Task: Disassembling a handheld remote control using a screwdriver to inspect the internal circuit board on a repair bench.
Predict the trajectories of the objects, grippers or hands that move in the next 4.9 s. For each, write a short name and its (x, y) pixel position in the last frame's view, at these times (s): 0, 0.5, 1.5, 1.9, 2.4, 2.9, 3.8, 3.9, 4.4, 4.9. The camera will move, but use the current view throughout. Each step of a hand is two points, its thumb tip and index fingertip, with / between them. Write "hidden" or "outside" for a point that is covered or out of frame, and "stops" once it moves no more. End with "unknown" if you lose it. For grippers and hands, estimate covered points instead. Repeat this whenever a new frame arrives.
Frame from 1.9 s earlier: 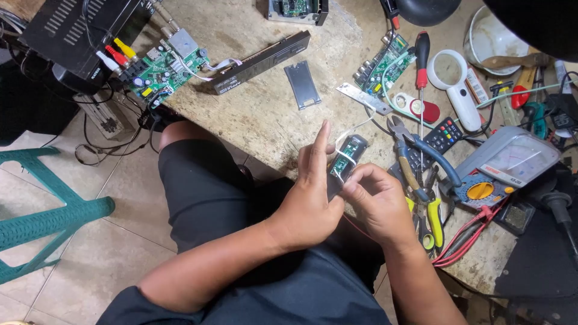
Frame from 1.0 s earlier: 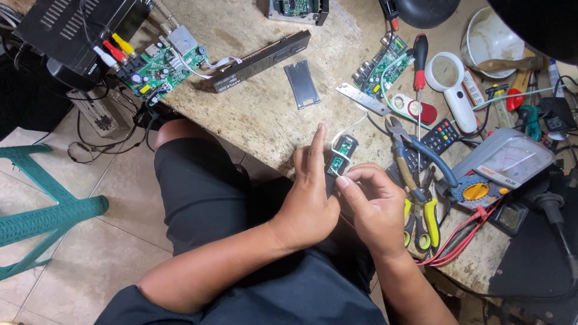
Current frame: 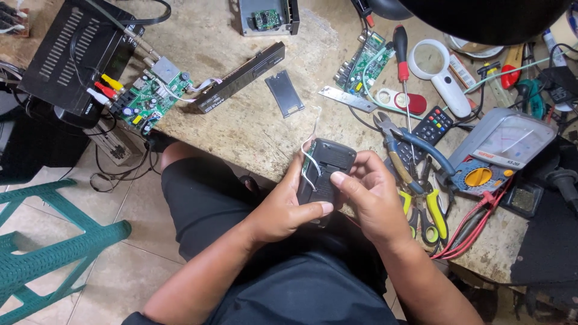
left hand: (330, 207)/(316, 136) (320, 185)/(314, 152) (314, 175)/(319, 154) (316, 169)/(320, 149) (313, 156)/(323, 160) (316, 165)/(323, 169) (312, 163)/(343, 167) (312, 167)/(340, 170) (309, 163)/(340, 171) (315, 155)/(347, 158)
right hand: (337, 175)/(342, 163) (330, 165)/(335, 160) (332, 174)/(336, 156) (321, 196)/(325, 167) (338, 189)/(337, 172) (342, 186)/(339, 174) (343, 176)/(338, 174) (344, 180)/(339, 172) (346, 160)/(348, 172) (349, 147)/(347, 167)

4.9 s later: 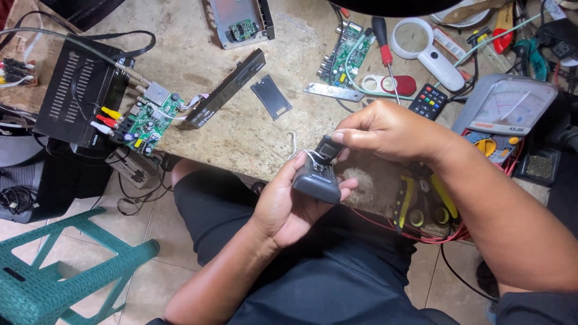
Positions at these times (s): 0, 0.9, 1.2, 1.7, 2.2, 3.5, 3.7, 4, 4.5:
black handheld device with white wires: (318, 177) (320, 191) (321, 189) (320, 185) (313, 185) (303, 181) (308, 180) (301, 178) (268, 189)
left hand: (303, 153)/(337, 150) (308, 172)/(302, 178) (306, 166)/(317, 170) (306, 165)/(300, 172) (307, 173)/(298, 159) (309, 188)/(297, 156) (312, 189)/(307, 152) (307, 191)/(295, 149) (275, 199)/(263, 156)
right hand: (334, 139)/(336, 159) (339, 186)/(332, 175) (338, 184)/(331, 175) (333, 197)/(328, 179) (326, 198)/(320, 178) (314, 209)/(312, 184) (315, 207)/(311, 182) (315, 204)/(309, 179) (279, 122)/(286, 93)

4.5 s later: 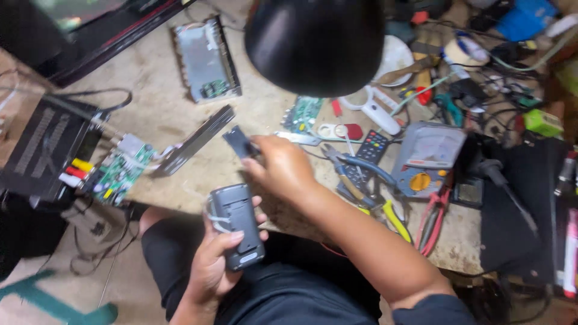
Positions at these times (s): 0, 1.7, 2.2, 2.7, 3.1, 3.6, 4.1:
black handheld device with white wires: (237, 226) (271, 195) (271, 191) (271, 192) (265, 196) (271, 194) (254, 194)
flat black plastic cover plate: (241, 144) (279, 184) (274, 195) (265, 203) (255, 203) (264, 188) (228, 177)
right hand: (245, 163)/(250, 138) (295, 186)/(292, 178) (289, 204)/(288, 193) (286, 212)/(277, 202) (283, 216)/(270, 207) (280, 214)/(281, 198) (272, 212)/(272, 201)

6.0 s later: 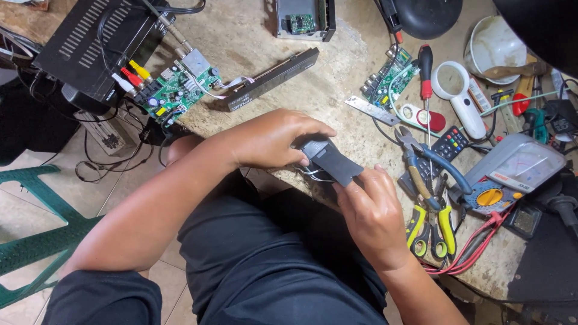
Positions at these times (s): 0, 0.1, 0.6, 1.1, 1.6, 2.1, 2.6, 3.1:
left hand: (303, 164)/(328, 134) (305, 164)/(328, 135) (322, 179)/(320, 159) (322, 173)/(318, 173) (322, 171)/(320, 174) (321, 171)/(317, 173) (321, 171)/(316, 173) (323, 174)/(336, 148)
right hand: (335, 186)/(339, 177) (334, 185)/(338, 177) (332, 183)/(338, 174) (333, 185)/(349, 174) (334, 183)/(344, 177) (330, 183)/(338, 181) (332, 184)/(337, 182) (329, 202)/(343, 184)

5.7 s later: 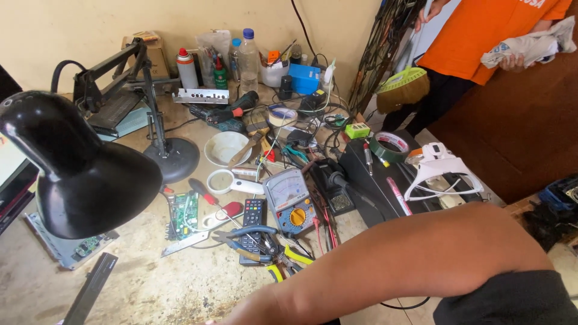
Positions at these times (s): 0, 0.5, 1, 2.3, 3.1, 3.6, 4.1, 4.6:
black handheld device with white wires: hidden (171, 324) (175, 322) (160, 307) (156, 301) (102, 323) (150, 308) (175, 314)
flat black plastic cover plate: hidden outside (175, 324) (158, 304) (160, 321) outside (159, 324) (178, 319)
red and black screwdriver: (213, 200) (213, 200) (213, 200) (205, 200) (310, 175) (297, 202) (276, 244) (281, 238)

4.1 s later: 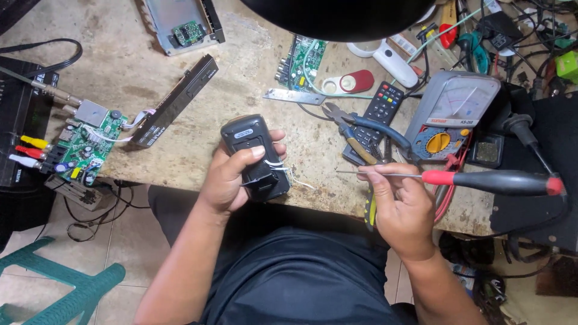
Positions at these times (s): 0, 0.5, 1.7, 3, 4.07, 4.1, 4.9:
black handheld device with white wires: (255, 158) (283, 183) (315, 200) (318, 200) (313, 198) stops
flat black plastic cover plate: (259, 180) (284, 190) (315, 199) (317, 200) (312, 200) stops
red and black screwdriver: (432, 177) (455, 180) (473, 235) (440, 255) (446, 244) (446, 244) (444, 238)
left hand: (263, 152)/(264, 129) (301, 183)/(305, 149) (327, 192)/(345, 152) (327, 194)/(344, 148) (325, 192)/(339, 148) stops
right hand: (372, 172)/(370, 170) (386, 169)/(385, 167) (389, 194)/(396, 187) (376, 199)/(377, 192) (376, 193)/(380, 188) stops

